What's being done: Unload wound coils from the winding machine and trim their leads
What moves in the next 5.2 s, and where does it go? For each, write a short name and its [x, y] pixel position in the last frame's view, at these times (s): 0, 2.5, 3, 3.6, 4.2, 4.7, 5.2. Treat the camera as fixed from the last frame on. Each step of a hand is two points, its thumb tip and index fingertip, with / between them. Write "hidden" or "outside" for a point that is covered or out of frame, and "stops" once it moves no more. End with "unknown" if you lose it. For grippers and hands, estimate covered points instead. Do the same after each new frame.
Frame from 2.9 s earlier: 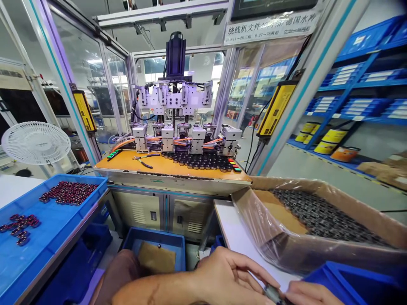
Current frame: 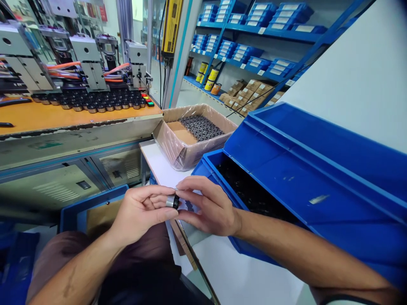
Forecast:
silver stator core with black insulator: [172, 202] [160, 216] [152, 212] [147, 191] [162, 199] [163, 206] [166, 201]
left hand: [177, 215]/[175, 192] [177, 242]/[169, 202] [165, 226]/[162, 205] [152, 199]/[148, 184] [169, 209]/[160, 189] [171, 219]/[163, 194] [174, 209]/[163, 194]

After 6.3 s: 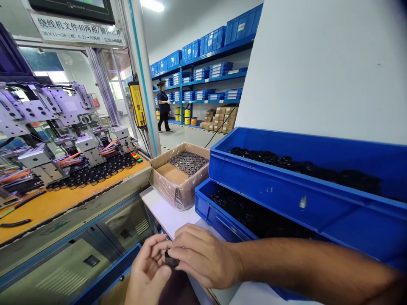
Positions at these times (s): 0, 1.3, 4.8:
left hand: [168, 260]/[165, 239] [175, 262]/[176, 251] [144, 252]/[144, 244]
right hand: [179, 268]/[170, 260] [180, 261]/[169, 255] [211, 196]/[220, 202]

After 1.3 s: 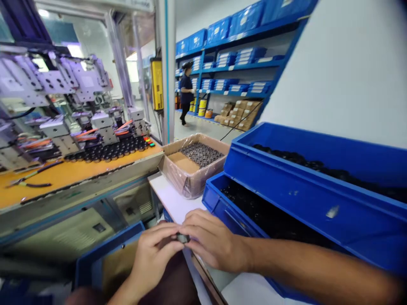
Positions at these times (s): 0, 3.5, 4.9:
silver stator core with black insulator: hidden [151, 224] [177, 233]
left hand: [183, 241]/[185, 231] [153, 227]/[153, 220] [183, 245]/[178, 225]
right hand: [189, 241]/[179, 234] [223, 186]/[232, 194] [187, 236]/[180, 229]

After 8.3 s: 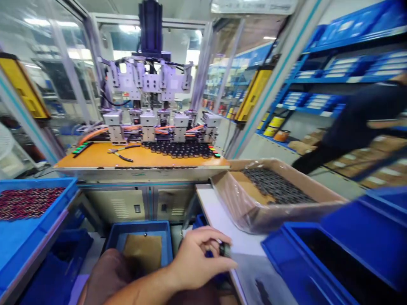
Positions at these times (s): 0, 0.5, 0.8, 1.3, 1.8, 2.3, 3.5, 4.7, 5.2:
silver stator core with black insulator: [225, 250] [218, 237] [211, 232] [232, 254] [241, 249] [250, 252] [251, 258] hidden hidden
black plastic insulator cap: hidden hidden hidden [247, 262] [252, 254] [253, 251] hidden hidden hidden
left hand: [244, 270]/[236, 245] [229, 250]/[226, 235] [219, 241]/[218, 228] [243, 275]/[238, 246] [246, 264]/[242, 239] [257, 266]/[247, 238] [244, 261]/[252, 248] [157, 247]/[156, 245] [139, 257]/[141, 254]

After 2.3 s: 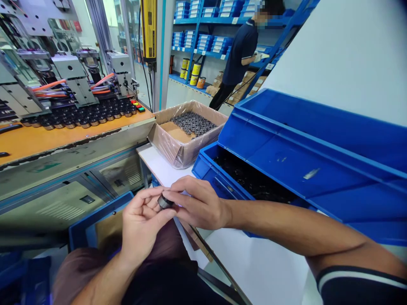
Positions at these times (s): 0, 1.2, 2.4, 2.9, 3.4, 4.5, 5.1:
black-handled wire cutters: [6, 136] [6, 136] [6, 136] [6, 136] outside outside outside
left hand: [173, 208]/[162, 189] [165, 209]/[167, 196] [114, 234]/[114, 232] [99, 255]/[101, 249] unknown
right hand: [170, 206]/[166, 199] [171, 205]/[165, 200] [142, 226]/[126, 221] outside outside outside outside

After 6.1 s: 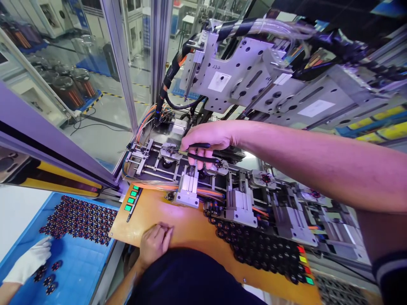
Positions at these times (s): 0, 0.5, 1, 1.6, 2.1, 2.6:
black-handled wire cutters: [196, 153] [230, 146] [278, 167] [268, 169] [336, 170] [341, 178]
left hand: [169, 230]/[170, 231] [169, 230]/[169, 232] [170, 229]/[168, 223] [170, 228]/[170, 228] [170, 229]/[170, 227] [171, 226]/[169, 223]
right hand: [180, 152]/[181, 157] [216, 151]/[218, 153] [259, 169]/[259, 169] [244, 172]/[252, 174] [319, 171]/[324, 181] [316, 184]/[324, 186]

